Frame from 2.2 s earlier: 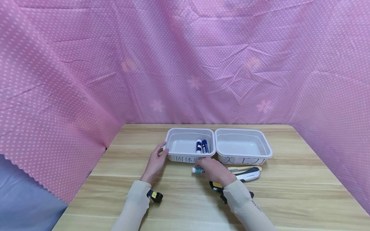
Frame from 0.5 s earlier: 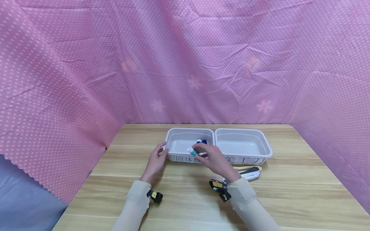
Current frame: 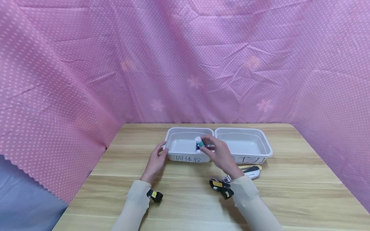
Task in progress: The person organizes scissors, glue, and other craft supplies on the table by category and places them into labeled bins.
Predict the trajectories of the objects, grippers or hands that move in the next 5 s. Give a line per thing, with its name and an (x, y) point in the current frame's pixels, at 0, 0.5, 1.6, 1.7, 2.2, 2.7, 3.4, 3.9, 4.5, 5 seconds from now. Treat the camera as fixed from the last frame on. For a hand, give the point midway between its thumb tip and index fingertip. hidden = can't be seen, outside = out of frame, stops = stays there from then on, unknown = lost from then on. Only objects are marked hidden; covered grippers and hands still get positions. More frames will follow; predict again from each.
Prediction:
right hand: (197, 144) (202, 142) (198, 147) (198, 147) (201, 145) (204, 144) (206, 153) (216, 165) (224, 182) (226, 188)

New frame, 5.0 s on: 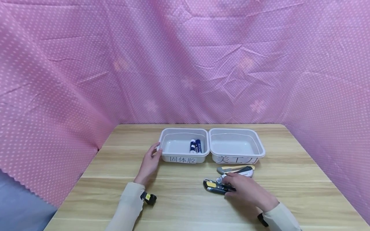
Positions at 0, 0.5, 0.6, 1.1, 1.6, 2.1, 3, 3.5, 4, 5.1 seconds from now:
black and yellow utility knife: (224, 188) (224, 189) (223, 189) (223, 182) (226, 163) (229, 146) (234, 137) (234, 140) (234, 144) (234, 153)
right hand: (220, 190) (220, 190) (220, 190) (220, 183) (224, 166) (227, 149) (231, 139) (232, 142) (232, 145) (233, 146)

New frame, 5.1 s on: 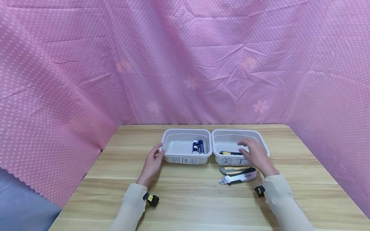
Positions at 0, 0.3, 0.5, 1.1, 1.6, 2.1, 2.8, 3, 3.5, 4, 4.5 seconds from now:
right hand: (235, 147) (236, 147) (236, 148) (234, 154) (234, 161) (234, 169) (236, 176) stops

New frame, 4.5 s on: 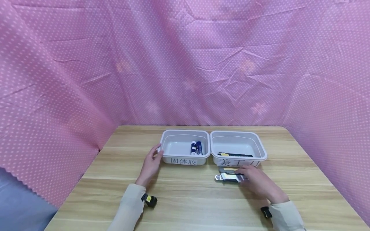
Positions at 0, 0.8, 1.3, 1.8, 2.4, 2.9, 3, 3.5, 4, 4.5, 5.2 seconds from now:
white and black utility knife: (234, 178) (232, 168) (231, 158) (231, 151) (232, 146) (232, 145) (233, 145) (234, 147) (236, 153) stops
right hand: (235, 178) (232, 168) (231, 159) (231, 153) (232, 148) (233, 147) (233, 147) (235, 148) (237, 146) (234, 149) (231, 159)

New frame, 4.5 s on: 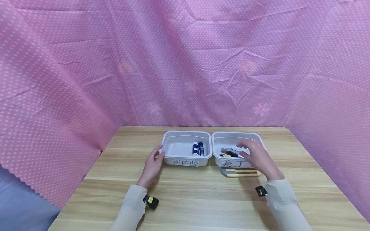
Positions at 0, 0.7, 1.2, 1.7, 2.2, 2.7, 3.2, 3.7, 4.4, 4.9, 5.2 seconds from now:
pale yellow and gray utility knife: (241, 173) (241, 173) (241, 173) (241, 173) (240, 173) (240, 175) (239, 177) (237, 175) (235, 166) (236, 162) (237, 157)
right hand: (235, 150) (233, 160) (233, 167) (234, 171) (235, 174) (236, 178) (235, 179) (233, 176) (232, 167) (233, 163) (234, 159)

